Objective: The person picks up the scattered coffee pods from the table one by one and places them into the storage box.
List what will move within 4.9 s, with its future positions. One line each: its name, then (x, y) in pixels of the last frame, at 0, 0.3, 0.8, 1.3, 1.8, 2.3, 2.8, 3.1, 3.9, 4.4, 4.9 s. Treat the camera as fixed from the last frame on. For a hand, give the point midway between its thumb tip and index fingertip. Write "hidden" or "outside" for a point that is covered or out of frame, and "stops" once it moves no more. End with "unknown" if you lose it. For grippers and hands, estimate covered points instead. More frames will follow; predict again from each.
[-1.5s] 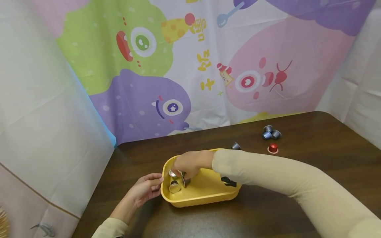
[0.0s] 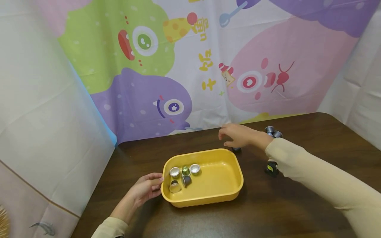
dark grey coffee pod: (236, 149) (236, 148) (236, 147) (236, 147) (235, 148) (234, 148) (236, 147) (237, 147) (237, 145) (234, 143) (230, 140)
right hand: (219, 141) (226, 144) (231, 146) (230, 147) (228, 148) (227, 149) (229, 148) (230, 147) (231, 145) (228, 143) (225, 140)

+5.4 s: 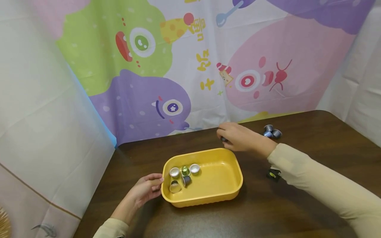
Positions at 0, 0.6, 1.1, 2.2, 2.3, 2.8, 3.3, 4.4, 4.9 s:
dark grey coffee pod: (224, 139) (215, 144) (209, 147) (194, 166) (193, 169) (191, 176) (191, 177) (195, 177) (195, 177)
right hand: (218, 139) (211, 143) (205, 146) (193, 168) (193, 171) (193, 176) (190, 176) (197, 166) (212, 160)

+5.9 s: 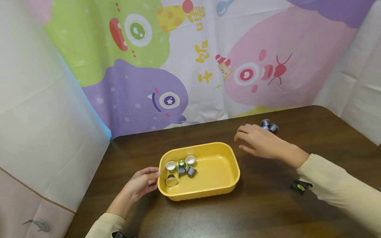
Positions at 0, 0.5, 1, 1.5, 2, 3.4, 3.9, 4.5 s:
red coffee pod: (271, 142) (271, 142) (271, 142) (269, 141) (269, 142) (262, 147) (257, 147) (253, 147)
right hand: (233, 143) (255, 141) (260, 142) (261, 142) (262, 143) (254, 147) (250, 147) (246, 146)

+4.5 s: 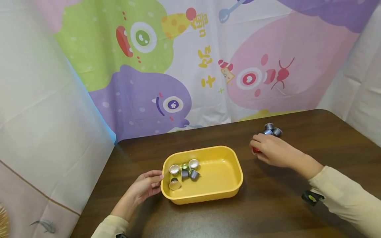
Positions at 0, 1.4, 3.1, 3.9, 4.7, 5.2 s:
red coffee pod: (255, 150) (240, 152) (206, 161) (201, 168) (204, 169) (204, 169)
right hand: (249, 150) (235, 154) (206, 162) (201, 162) (199, 162) (201, 159)

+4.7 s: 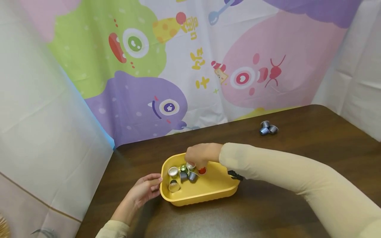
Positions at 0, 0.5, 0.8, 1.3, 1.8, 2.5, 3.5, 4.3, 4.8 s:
blue coffee pod: (264, 131) (264, 131) (264, 131) (264, 131) (264, 131) hidden (261, 132) (258, 134) (252, 133)
right hand: (196, 163) (197, 159) (202, 157) (210, 147) (223, 138) (243, 134) (254, 131) (252, 134) (245, 133)

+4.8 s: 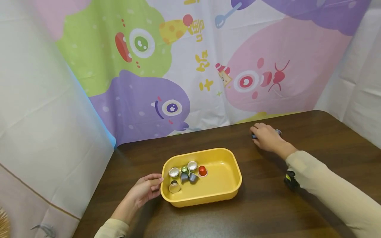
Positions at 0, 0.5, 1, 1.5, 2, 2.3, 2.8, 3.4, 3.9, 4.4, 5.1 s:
blue coffee pod: (254, 136) (249, 138) (245, 142) (244, 145) (243, 146) (240, 147) (236, 151) (226, 156) (213, 160) (203, 165) (193, 172)
right hand: (247, 136) (242, 138) (239, 141) (237, 145) (236, 147) (233, 147) (229, 151) (220, 157) (211, 160) (201, 165) (194, 169)

